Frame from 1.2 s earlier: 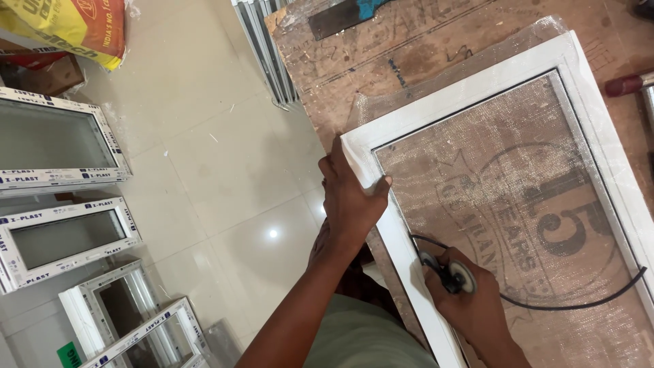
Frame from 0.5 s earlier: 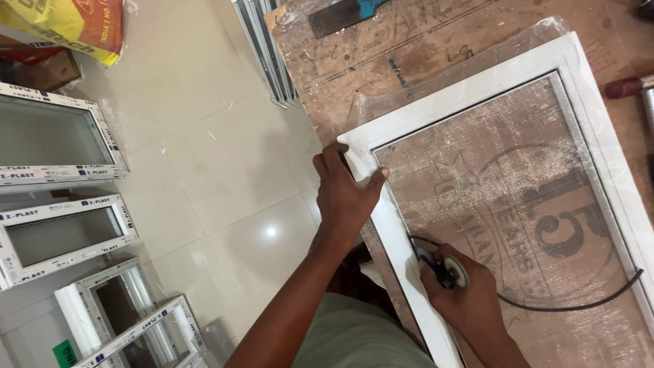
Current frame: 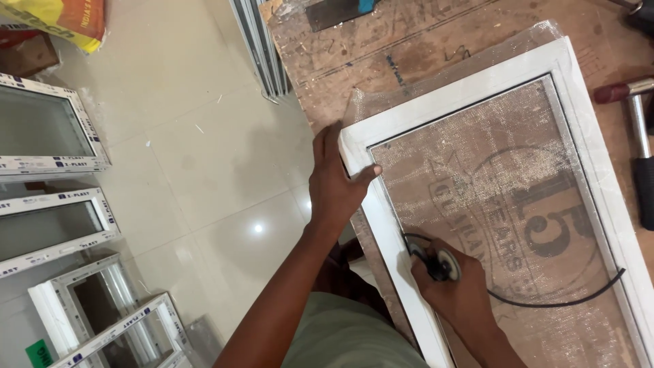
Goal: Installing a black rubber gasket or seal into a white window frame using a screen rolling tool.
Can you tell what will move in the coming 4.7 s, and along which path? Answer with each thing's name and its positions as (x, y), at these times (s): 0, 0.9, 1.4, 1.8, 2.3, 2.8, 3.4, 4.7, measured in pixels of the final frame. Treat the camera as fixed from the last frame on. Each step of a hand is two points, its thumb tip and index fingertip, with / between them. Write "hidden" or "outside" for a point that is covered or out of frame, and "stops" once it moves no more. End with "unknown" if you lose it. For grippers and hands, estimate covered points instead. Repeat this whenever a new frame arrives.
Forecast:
screen rolling tool with white wheel: (436, 265) (437, 249) (432, 239) (434, 241) (429, 241) (431, 244) (428, 224) (425, 202)
black rubber gasket cord: (504, 301) (504, 301) (504, 301) (504, 301) (476, 235) (377, 127) (337, 99) (337, 99)
left hand: (379, 169)/(336, 123) (381, 166)/(344, 121) (381, 164)/(344, 121) (381, 158)/(340, 112) (426, 191)/(431, 183) (389, 99)/(375, 89) (362, 158)/(349, 132) (364, 157)/(350, 132)
right hand: (415, 261)/(423, 262) (413, 249)/(416, 237) (405, 236)/(412, 235) (410, 238)/(417, 235) (408, 244)/(409, 231) (406, 245)/(420, 249) (404, 230)/(413, 236) (400, 210)/(412, 212)

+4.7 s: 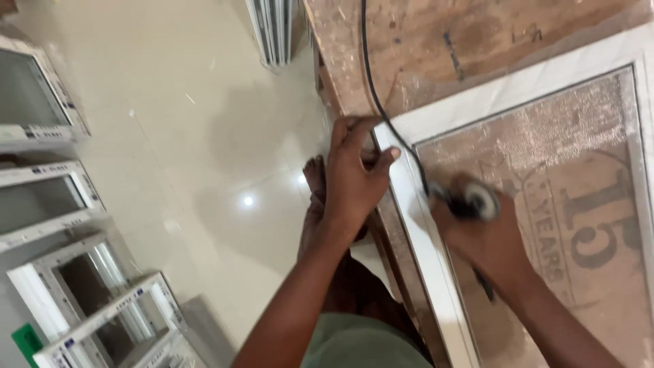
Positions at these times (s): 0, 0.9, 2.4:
screen rolling tool with white wheel: (467, 201) (463, 217) (459, 170)
right hand: (437, 209)/(451, 212) (433, 215)/(445, 224) (429, 179)/(444, 186)

